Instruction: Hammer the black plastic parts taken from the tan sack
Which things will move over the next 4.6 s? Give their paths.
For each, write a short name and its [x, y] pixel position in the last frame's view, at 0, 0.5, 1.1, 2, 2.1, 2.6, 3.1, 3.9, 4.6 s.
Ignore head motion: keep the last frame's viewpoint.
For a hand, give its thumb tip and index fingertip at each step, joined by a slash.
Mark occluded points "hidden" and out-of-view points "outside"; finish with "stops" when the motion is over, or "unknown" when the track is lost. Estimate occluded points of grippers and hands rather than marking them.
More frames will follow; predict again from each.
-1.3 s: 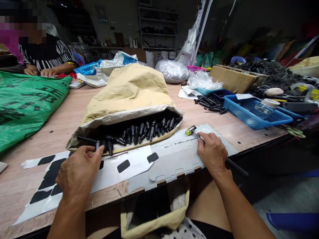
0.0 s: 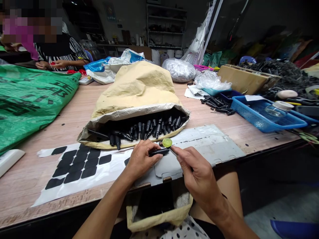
small mallet with yellow-green tip: [175, 153] [177, 155] [200, 136] stops
black plastic part: [159, 153] [157, 153] [160, 148] [167, 161] [169, 169] [174, 186] hidden hidden hidden
black plastic part: [112, 140] [112, 140] [112, 140] [112, 140] [112, 140] [112, 140] [112, 140] [110, 139] [162, 152]
left hand: [161, 154]/[160, 153] [160, 155]/[161, 151] [157, 147]/[160, 151] [163, 157]/[168, 171] [164, 162]/[172, 177] [171, 179]/[176, 199] [171, 207]/[170, 202] [113, 141]/[108, 142] [162, 154]/[161, 150]
right hand: [180, 159]/[170, 147] [183, 157]/[174, 148] [203, 139]/[199, 134] stops

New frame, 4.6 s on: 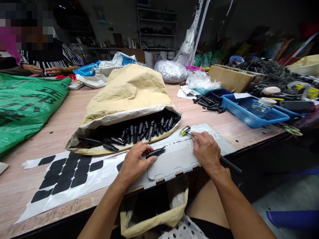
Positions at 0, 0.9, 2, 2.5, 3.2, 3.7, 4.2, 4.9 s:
small mallet with yellow-green tip: [193, 136] [168, 157] [193, 136] [193, 136] [193, 137] [189, 138] [169, 152] [195, 132]
black plastic part: [155, 153] [152, 154] [169, 197] hidden hidden hidden hidden hidden
black plastic part: [111, 147] [111, 147] [111, 147] [107, 145] [155, 154] stops
left hand: [155, 156]/[154, 152] [155, 156]/[156, 152] [160, 195]/[165, 193] [117, 140]/[107, 148] [156, 155]/[155, 153] [155, 155]/[154, 153] stops
right hand: [196, 139]/[192, 133] [174, 159]/[165, 150] [195, 139]/[192, 134] [196, 139]/[192, 133] [196, 139]/[192, 133] [192, 141]/[185, 134] [176, 157]/[165, 147] [197, 133]/[194, 129]

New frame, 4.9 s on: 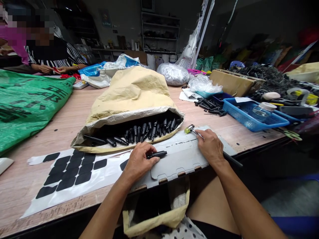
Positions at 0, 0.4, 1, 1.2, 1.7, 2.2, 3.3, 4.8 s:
black plastic part: [157, 155] [157, 154] [162, 201] hidden hidden hidden hidden hidden
black plastic part: [95, 140] [95, 140] [95, 140] [95, 140] [95, 140] [100, 140] [155, 154] [156, 153]
left hand: [157, 157]/[156, 155] [157, 156]/[156, 153] [160, 204]/[161, 201] [160, 216]/[161, 210] [125, 144]/[123, 144] [107, 138]/[105, 136] [156, 156]/[156, 152] [154, 155]/[155, 152]

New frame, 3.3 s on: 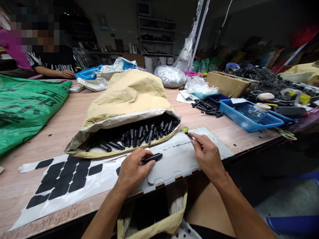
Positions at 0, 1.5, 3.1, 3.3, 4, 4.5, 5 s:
small mallet with yellow-green tip: [193, 139] [194, 136] [193, 136] [193, 136] [193, 136] [193, 137] [177, 150]
black plastic part: [117, 145] [117, 145] [117, 145] [119, 146] [138, 156] [154, 157] [151, 158]
left hand: [153, 160]/[153, 156] [151, 159]/[152, 156] [108, 144]/[112, 139] [116, 148]/[120, 143] [145, 154]/[152, 154] [150, 159]/[154, 157] [153, 160]/[154, 156]
right hand: [194, 141]/[188, 134] [196, 139]/[193, 134] [195, 138]/[192, 134] [195, 138]/[192, 134] [195, 138]/[192, 133] [195, 139]/[192, 133] [181, 152]/[174, 143]

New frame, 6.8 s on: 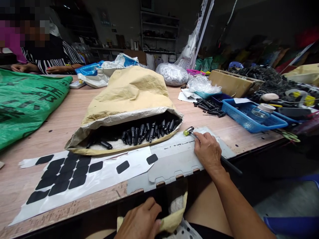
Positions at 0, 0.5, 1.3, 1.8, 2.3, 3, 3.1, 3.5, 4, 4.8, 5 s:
small mallet with yellow-green tip: [195, 136] [196, 137] [196, 136] [171, 155] [169, 157] [199, 136] stops
black plastic part: [106, 144] [110, 144] [153, 155] [153, 156] [153, 156] [152, 157] [152, 150] [147, 154] [162, 206] hidden hidden
black plastic part: hidden hidden hidden hidden hidden [129, 137] [129, 137] [129, 137] [129, 137] [132, 132] [130, 130]
left hand: [159, 220]/[165, 217] [105, 146]/[112, 141] [155, 157]/[154, 154] [154, 159]/[154, 155] [154, 159]/[154, 155] [153, 159]/[154, 154] [152, 152]/[154, 152] [146, 151]/[154, 157] [162, 210]/[164, 210] [135, 132]/[130, 132] [130, 135]/[128, 136]
right hand: [198, 139]/[195, 133] [198, 139]/[195, 133] [197, 139]/[194, 133] [174, 159]/[165, 147] [176, 160]/[166, 149] [201, 138]/[198, 132] stops

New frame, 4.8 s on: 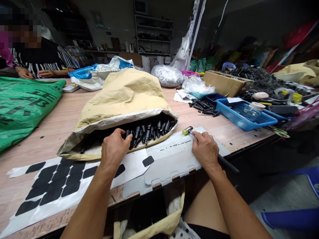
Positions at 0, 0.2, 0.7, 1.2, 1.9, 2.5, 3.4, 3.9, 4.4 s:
small mallet with yellow-green tip: [195, 136] [195, 136] [195, 136] [194, 136] [167, 160] [191, 137] [193, 136] stops
black plastic part: [127, 135] [126, 133] [149, 160] [148, 158] [149, 159] [149, 159] hidden hidden hidden
left hand: [131, 135]/[126, 135] [125, 139]/[123, 139] [144, 163]/[143, 161] [152, 160]/[151, 156] [150, 162]/[152, 158] [149, 163]/[151, 158] unknown
right hand: [196, 138]/[194, 133] [196, 138]/[193, 133] [196, 138]/[194, 133] [197, 138]/[193, 132] [172, 165]/[162, 153] [193, 139]/[188, 134] [195, 138]/[192, 132] stops

